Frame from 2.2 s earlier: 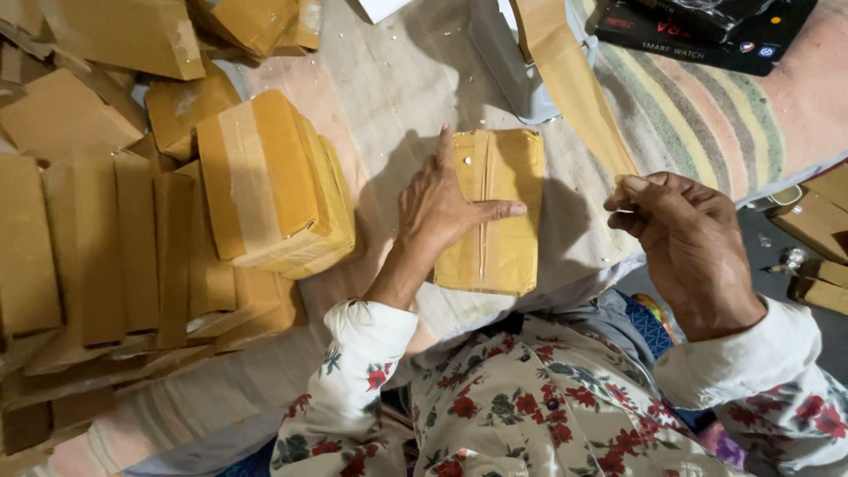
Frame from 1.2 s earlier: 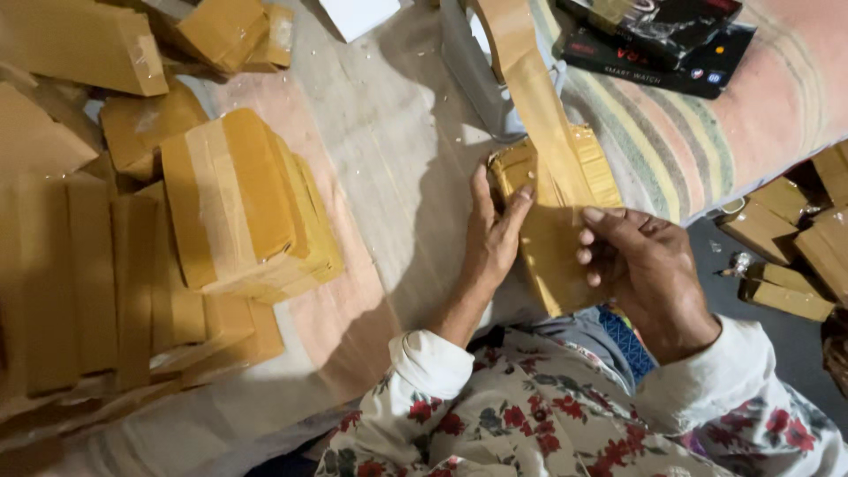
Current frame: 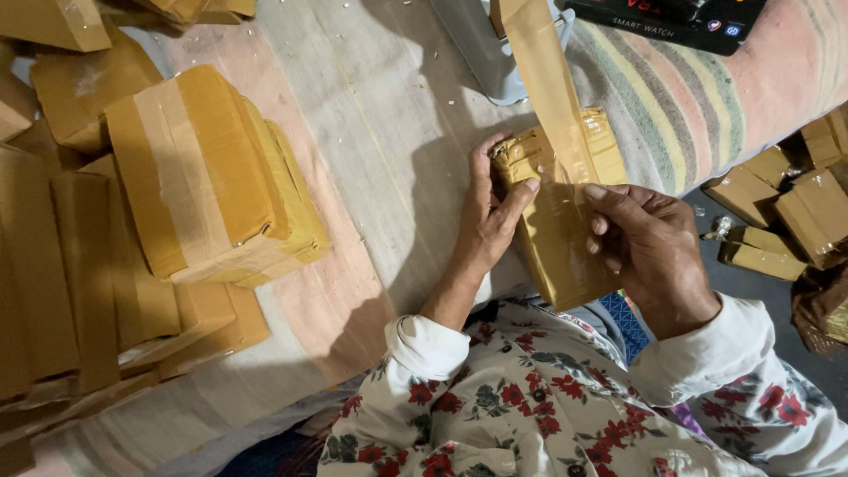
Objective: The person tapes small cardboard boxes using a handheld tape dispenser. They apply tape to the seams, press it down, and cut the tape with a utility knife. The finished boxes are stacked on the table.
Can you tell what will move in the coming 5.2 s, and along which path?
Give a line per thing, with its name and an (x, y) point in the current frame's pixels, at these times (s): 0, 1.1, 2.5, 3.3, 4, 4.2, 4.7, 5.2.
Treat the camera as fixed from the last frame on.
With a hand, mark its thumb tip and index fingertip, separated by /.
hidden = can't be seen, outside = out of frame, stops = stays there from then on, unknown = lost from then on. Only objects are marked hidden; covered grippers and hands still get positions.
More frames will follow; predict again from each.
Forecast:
small yellow cardboard box: (564, 212) (555, 203) (431, 202) (431, 218) (438, 216) (441, 214) (440, 212) (453, 222)
left hand: (530, 180)/(509, 135) (521, 180)/(499, 135) (405, 187)/(452, 149) (390, 184)/(462, 150) (363, 196)/(455, 150) (360, 197)/(452, 153) (364, 193)/(448, 147) (403, 206)/(476, 163)
right hand: (600, 191)/(593, 205) (599, 182)/(599, 197) (615, 192)/(601, 200) (616, 192)/(602, 196) (617, 189)/(603, 198) (620, 185)/(607, 195) (620, 184)/(605, 196) (630, 188)/(615, 199)

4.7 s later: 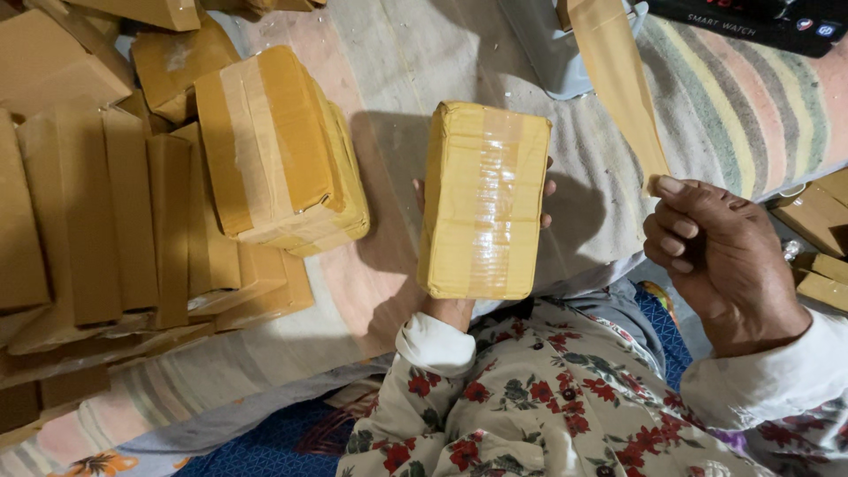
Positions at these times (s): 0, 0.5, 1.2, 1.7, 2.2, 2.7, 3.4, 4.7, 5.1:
small yellow cardboard box: (485, 201) (501, 211) (547, 195) (605, 172) (601, 178) (561, 176) (562, 204) (555, 212) (539, 205)
left hand: (413, 178)/(499, 139) (451, 190)/(526, 155) (507, 141)/(483, 119) (557, 124)/(530, 111) (558, 136)/(536, 110) (505, 149)/(478, 135) (524, 155)/(491, 113) (526, 165)/(498, 138) (491, 163)/(472, 144)
right hand: (674, 183)/(657, 194) (684, 188)/(667, 198) (687, 182)/(674, 194) (668, 191)/(673, 215) (661, 187)/(656, 199) (665, 184)/(650, 192) (657, 191)/(640, 198) (658, 196)/(640, 204) (655, 191)/(637, 198)

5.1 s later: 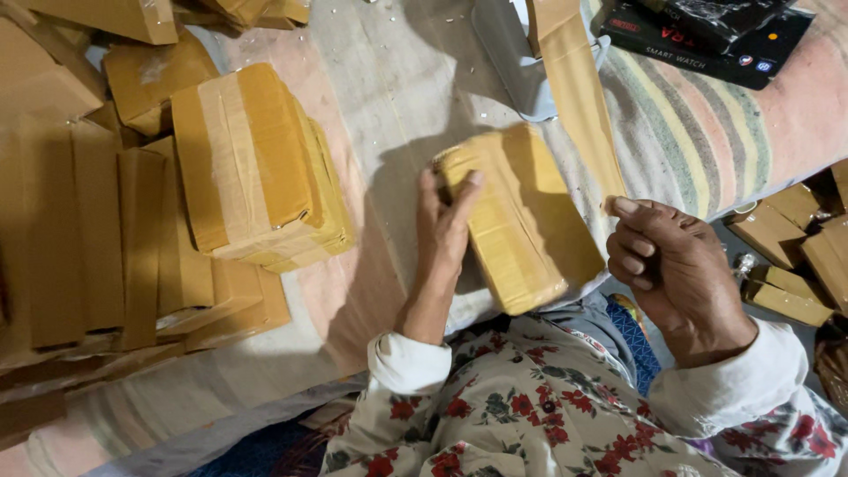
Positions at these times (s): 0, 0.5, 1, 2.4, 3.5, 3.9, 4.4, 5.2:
small yellow cardboard box: (521, 217) (533, 239) (579, 179) stops
left hand: (474, 176)/(456, 158) (497, 178)/(495, 158) (550, 129)/(511, 118) (553, 83)/(526, 63) (537, 83)/(517, 75) outside (574, 45)/(567, 17) (587, 31)/(581, 0)
right hand: (628, 206)/(612, 212) (636, 198)/(621, 208) (639, 188)/(620, 195) (661, 108)/(667, 145) (694, 153)/(714, 198) (656, 206)/(659, 238) (705, 300)/(707, 322) (665, 328)/(673, 360)

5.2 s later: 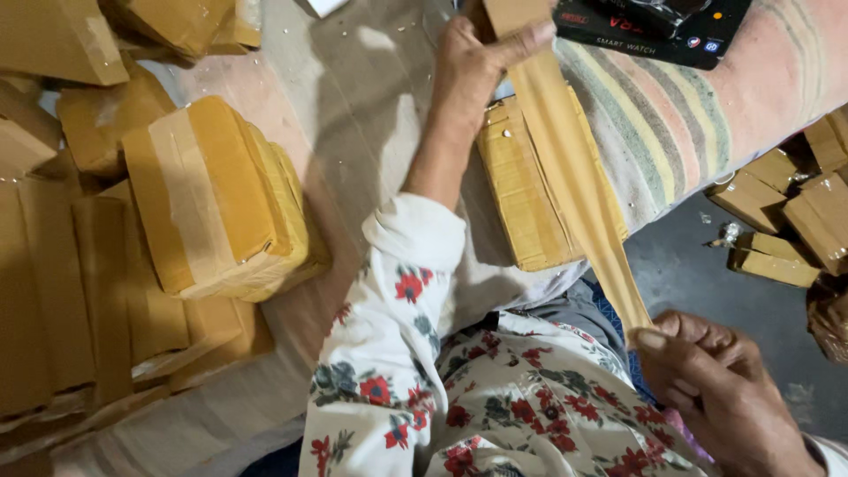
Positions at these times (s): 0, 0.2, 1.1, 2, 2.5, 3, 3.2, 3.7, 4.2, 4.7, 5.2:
small yellow cardboard box: (551, 179) (551, 179) (551, 179) (551, 179) (551, 179) (551, 179) (551, 179) (551, 179) (551, 179) (551, 179) (549, 157)
roll of brown packing tape: (517, 16) (539, 34) (548, 36) (543, 16) (525, 5) outside outside outside (506, 8) (500, 13) (500, 13)
left hand: (542, 35)/(534, 2) (561, 52)/(549, 28) (575, 59)/(563, 41) (571, 47)/(558, 13) outside outside outside outside outside (586, 255)/(541, 203) (594, 240)/(507, 171)
right hand: (650, 332)/(661, 365) (643, 330)/(635, 348) (609, 320)/(604, 330) (590, 289)/(587, 301) (596, 296)/(590, 304) (592, 303)/(590, 313) (597, 304)/(594, 313) (600, 311)/(595, 317) (599, 310)/(598, 319) (594, 301)/(593, 307) (589, 300)/(597, 308)

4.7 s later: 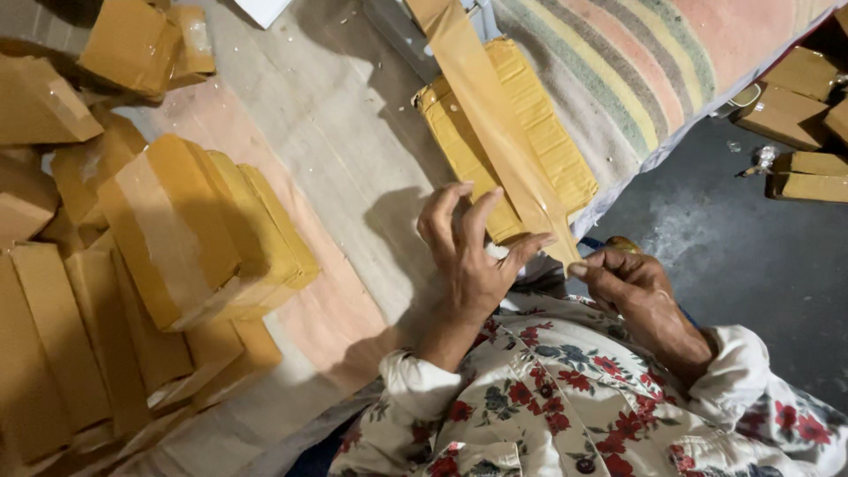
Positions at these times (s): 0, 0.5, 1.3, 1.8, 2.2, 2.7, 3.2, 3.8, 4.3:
small yellow cardboard box: (506, 140) (501, 136) (497, 131) (507, 134) (494, 142) (515, 152) (516, 136) (527, 145) (521, 139)
roll of brown packing tape: (431, 8) (431, 8) (431, 8) (431, 8) (431, 8) (431, 8) (431, 8) (431, 8) outside
left hand: (549, 232)/(491, 187) (558, 214)/(455, 160) (559, 223)/(474, 155) (556, 238)/(481, 157) (437, 198)/(416, 157) (427, 81)/(444, 98) (430, 71)/(450, 92) (371, 19)/(410, 53) outside/(386, 15)
right hand: (582, 273)/(583, 279) (576, 272)/(585, 280) (572, 264)/(575, 275) (596, 257)/(574, 263) (652, 228)/(630, 233) (502, 50)/(503, 52) (495, 28)/(482, 40) (491, 57)/(508, 54) (488, 82)/(499, 34)

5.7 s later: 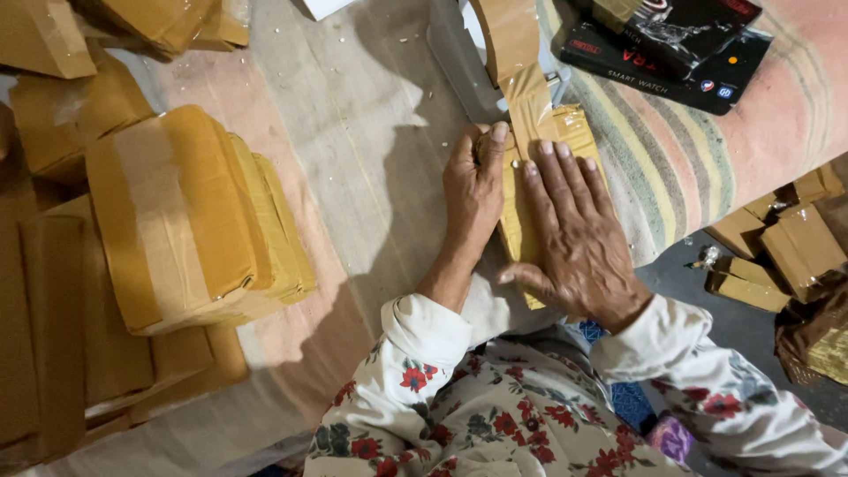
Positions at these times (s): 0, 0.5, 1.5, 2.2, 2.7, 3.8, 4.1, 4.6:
small yellow cardboard box: (556, 205) (551, 199) (588, 238) (587, 231) (597, 238) (586, 234) (589, 241) (591, 282)
left hand: (501, 127)/(502, 140) (499, 127)/(506, 141) (510, 30)/(499, 34) (554, 117)/(550, 131) (543, 113)/(548, 129) (548, 107)/(535, 156) (539, 123)/(526, 154) (578, 216)/(548, 232)
right hand: (498, 276)/(537, 157) (493, 238)/(536, 134) (555, 177)/(547, 154) (557, 179)/(548, 157) (561, 187)/(561, 170) (556, 187)/(561, 165) (560, 188)/(572, 163) (579, 298)/(606, 209)

